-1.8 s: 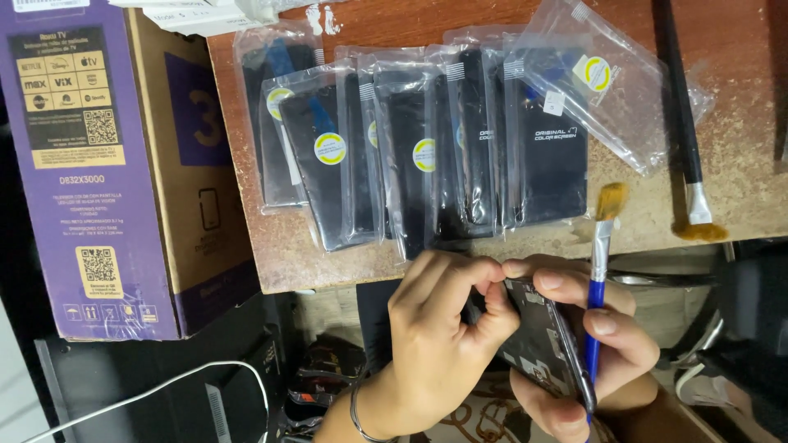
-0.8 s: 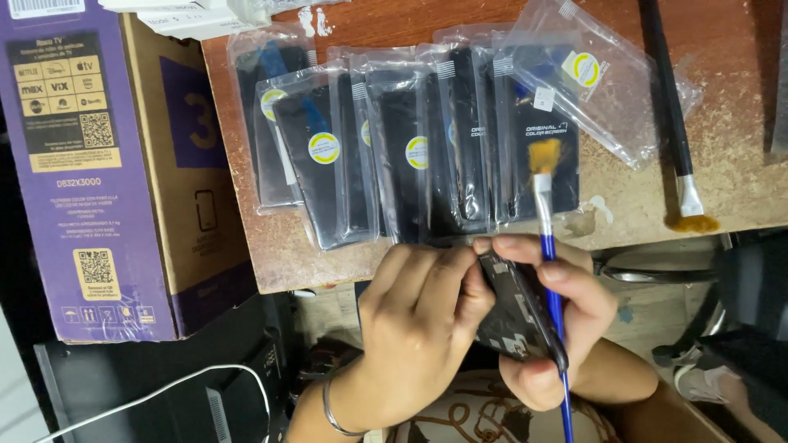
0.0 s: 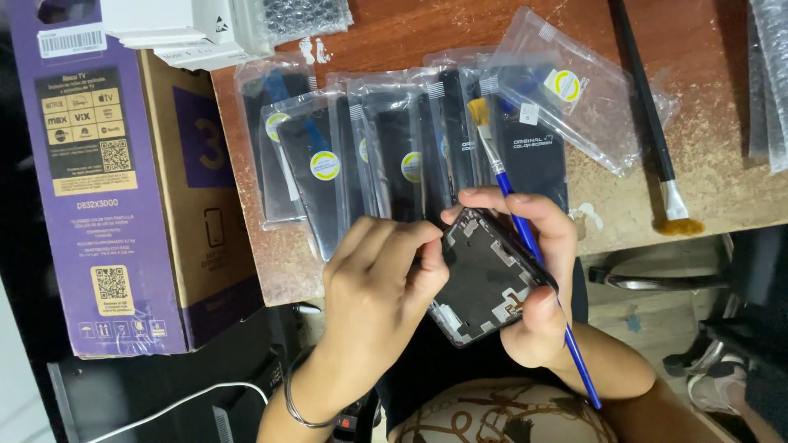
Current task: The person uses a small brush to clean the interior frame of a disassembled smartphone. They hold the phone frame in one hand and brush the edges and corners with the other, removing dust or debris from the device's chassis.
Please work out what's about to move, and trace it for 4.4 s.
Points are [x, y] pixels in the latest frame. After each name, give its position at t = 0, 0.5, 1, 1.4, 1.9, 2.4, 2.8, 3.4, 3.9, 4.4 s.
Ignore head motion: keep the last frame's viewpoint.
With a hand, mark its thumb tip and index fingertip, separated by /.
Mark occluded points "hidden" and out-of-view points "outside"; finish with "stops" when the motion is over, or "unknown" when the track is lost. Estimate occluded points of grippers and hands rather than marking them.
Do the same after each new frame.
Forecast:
disassembled smartphone frame: [483, 278] [479, 289] [487, 287] [501, 289] [499, 296] [487, 296] [475, 273] [497, 290] [479, 290] [502, 325]
blue-handled brush: [532, 246] [513, 271] [524, 271] [543, 268] [544, 273] [529, 272] [523, 256] [550, 234] [527, 234] [560, 275]
left hand: [430, 236]/[432, 243] [439, 252]/[433, 249] [446, 243]/[446, 241] [450, 249]/[449, 257] [445, 259]/[444, 265] [433, 256]/[436, 264] [440, 279]/[439, 282] [339, 331]/[343, 342] [382, 337]/[355, 339] [418, 335]/[428, 331]
right hand: [544, 297]/[511, 207] [509, 332]/[502, 242] [515, 333]/[516, 245] [553, 329]/[532, 240] [552, 327]/[527, 238] [534, 317]/[512, 232] [528, 292]/[509, 213] [587, 265]/[526, 203] [558, 257]/[497, 203] [589, 307]/[525, 234]

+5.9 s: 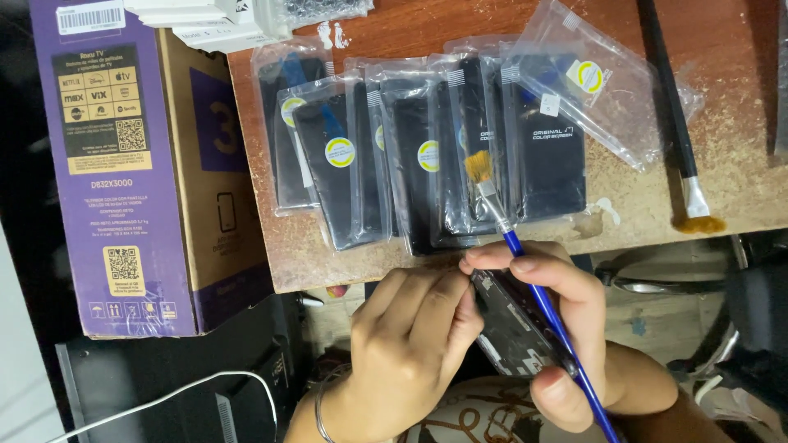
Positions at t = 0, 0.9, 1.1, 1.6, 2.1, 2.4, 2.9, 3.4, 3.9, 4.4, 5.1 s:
disassembled smartphone frame: [517, 324] [527, 319] [531, 324] [537, 330] [542, 323] [541, 327] [535, 327] [536, 323] [535, 325] [528, 318] [516, 302]
blue-handled brush: [542, 299] [557, 297] [568, 301] [591, 302] [600, 295] [589, 295] [588, 302] [585, 304] [587, 306] [570, 295] [551, 288]
left hand: [468, 285]/[464, 280] [471, 273]/[478, 265] [481, 282]/[481, 268] [486, 274]/[490, 276] [488, 276]/[493, 270] [491, 277]/[487, 276] [488, 271]/[489, 272] [482, 271]/[490, 272] [481, 273]/[491, 274] [491, 270]/[483, 266] [471, 256]/[462, 277]
right hand: [551, 380]/[523, 272] [566, 385]/[552, 288] [580, 404]/[567, 298] [596, 417]/[599, 311] [608, 409]/[604, 299] [599, 406]/[595, 304] [585, 416]/[590, 317] [581, 408]/[589, 316] [582, 415]/[590, 320] [570, 382]/[571, 291] [546, 358]/[548, 270]

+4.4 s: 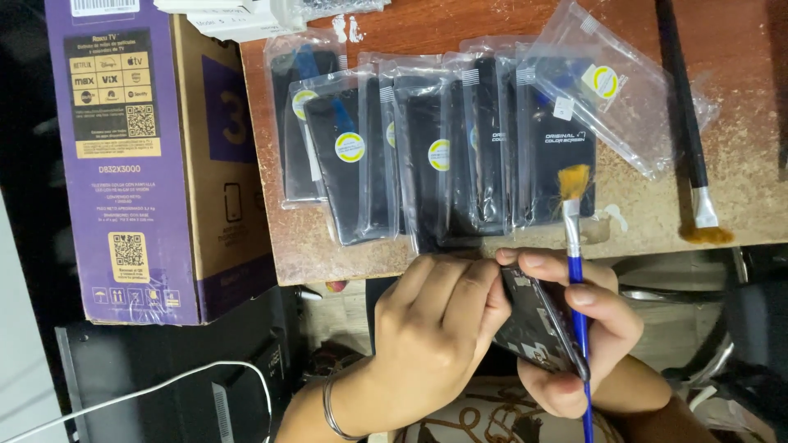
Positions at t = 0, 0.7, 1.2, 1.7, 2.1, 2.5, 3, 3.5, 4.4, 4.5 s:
disassembled smartphone frame: [536, 322] [524, 306] [521, 311] [524, 318] [521, 327] [515, 333] [509, 333] [522, 298] [533, 310] [532, 311]
blue-handled brush: [579, 302] [560, 294] [557, 297] [557, 304] [554, 314] [549, 317] [540, 314] [578, 282] [602, 271] [600, 268]
left hand: [501, 273]/[492, 269] [480, 258]/[470, 279] [476, 259]/[467, 278] [476, 264]/[467, 283] [471, 275]/[470, 290] [469, 278]/[472, 292] [468, 277]/[468, 292] [474, 340]/[482, 348] [424, 324]/[433, 328] [422, 327]/[430, 326]
right hand: [576, 388]/[580, 298] [553, 364]/[558, 276] [550, 367]/[550, 278] [553, 384]/[550, 287] [555, 402]/[550, 308] [541, 408]/[545, 311] [522, 406]/[535, 310] [577, 369]/[570, 261] [650, 331]/[580, 238] [654, 326]/[577, 236]

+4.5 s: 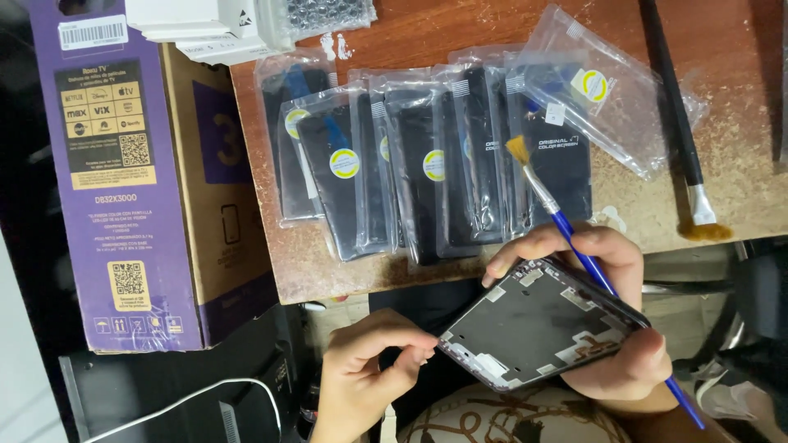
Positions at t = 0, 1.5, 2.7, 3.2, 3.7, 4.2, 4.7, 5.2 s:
disassembled smartphone frame: [536, 324] [532, 350] [506, 339] [510, 342] [518, 336] [519, 331] [520, 322] [520, 317]
blue-handled brush: [601, 281] [557, 323] [528, 325] [549, 321] [583, 302] [588, 298] [574, 304] [562, 302]
left hand: [426, 342]/[434, 341] [478, 295]/[478, 291] [462, 289]/[453, 304] [447, 312]/[447, 324] [466, 309]/[467, 292] [458, 310]/[465, 307] [466, 294]/[466, 294] [463, 284]/[468, 281]
right hand: [659, 339]/[576, 248] [567, 417]/[543, 302] [523, 397]/[517, 301] [567, 413]/[542, 308] [607, 338]/[550, 265] [596, 324]/[549, 255] [581, 342]/[547, 265] [565, 349]/[539, 266]

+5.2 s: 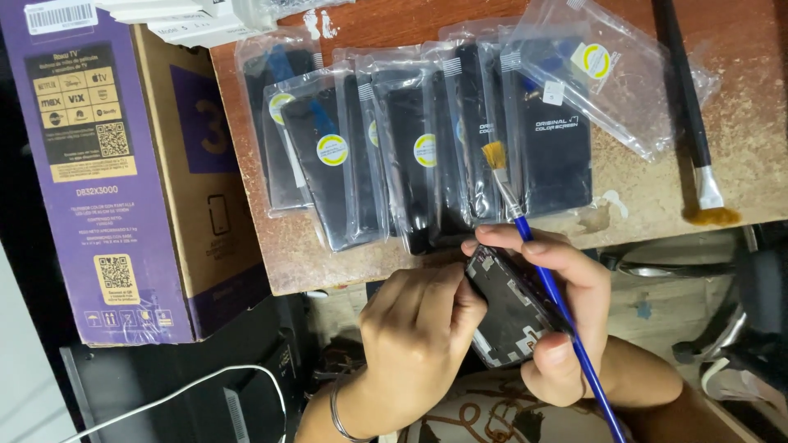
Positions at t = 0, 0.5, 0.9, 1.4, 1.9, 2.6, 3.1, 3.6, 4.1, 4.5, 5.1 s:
disassembled smartphone frame: [511, 308] [502, 304] [514, 311] [518, 304] [520, 308] [520, 333] [494, 330] [496, 319] [493, 314] [512, 330] [524, 334]
blue-handled brush: [554, 293] [557, 289] [586, 271] [591, 256] [591, 264] [573, 310] [525, 324] [531, 309] [531, 301] [550, 314] [564, 321]
left hand: [453, 273]/[457, 271] [447, 283]/[446, 283] [403, 333]/[405, 347] [426, 327]/[400, 308] [455, 316]/[458, 308] [462, 297]/[465, 289] [450, 286]/[448, 293] [450, 278]/[451, 277] [448, 279]/[448, 277] [461, 284]/[465, 289] [467, 292]/[477, 292]
right hand: [555, 343]/[531, 255] [554, 324]/[524, 243] [591, 283]/[536, 223] [607, 266]/[546, 208] [601, 276]/[542, 216] [587, 357]/[538, 270] [522, 381]/[504, 290] [532, 366]/[511, 278] [534, 346]/[505, 262] [565, 401]/[549, 310] [574, 423]/[565, 326]

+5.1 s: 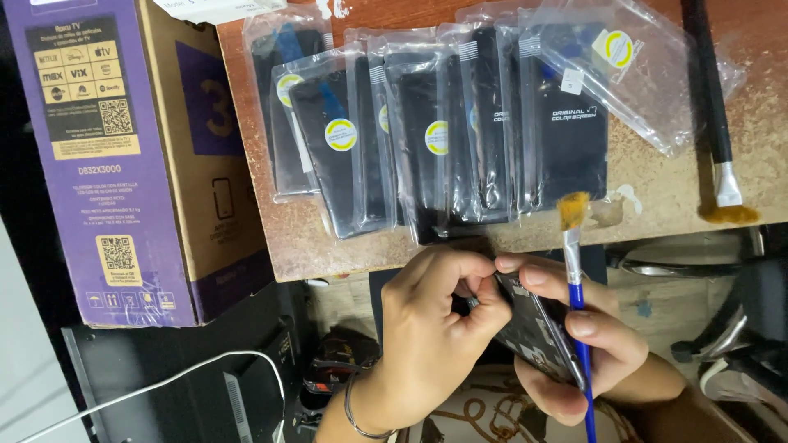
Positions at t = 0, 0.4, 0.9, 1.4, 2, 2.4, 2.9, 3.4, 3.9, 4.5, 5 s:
disassembled smartphone frame: [537, 329] [541, 328] [543, 327] [540, 319] [527, 315] [509, 289] [511, 285] [507, 283] [523, 288] [502, 296] [464, 257]
blue-handled brush: [580, 317] [585, 314] [589, 313] [583, 309] [568, 300] [546, 283] [552, 277] [543, 283] [595, 255] [552, 241] [546, 332]
left hand: [478, 285]/[488, 284] [488, 273]/[491, 277] [489, 271]/[493, 271] [484, 265]/[490, 269] [482, 269]/[477, 265] [470, 260]/[460, 280] [470, 251]/[454, 282] [469, 285]/[473, 285] [405, 303]/[420, 299] [421, 297]/[500, 248] [410, 254]/[490, 246]
right hand: [586, 421]/[581, 322] [596, 417]/[586, 319] [594, 418]/[590, 320] [587, 408]/[585, 314] [567, 375]/[558, 290] [543, 330]/[530, 248] [547, 327]/[536, 247] [536, 335]/[525, 252] [627, 289]/[569, 226] [590, 254]/[511, 220] [500, 300]/[480, 270]

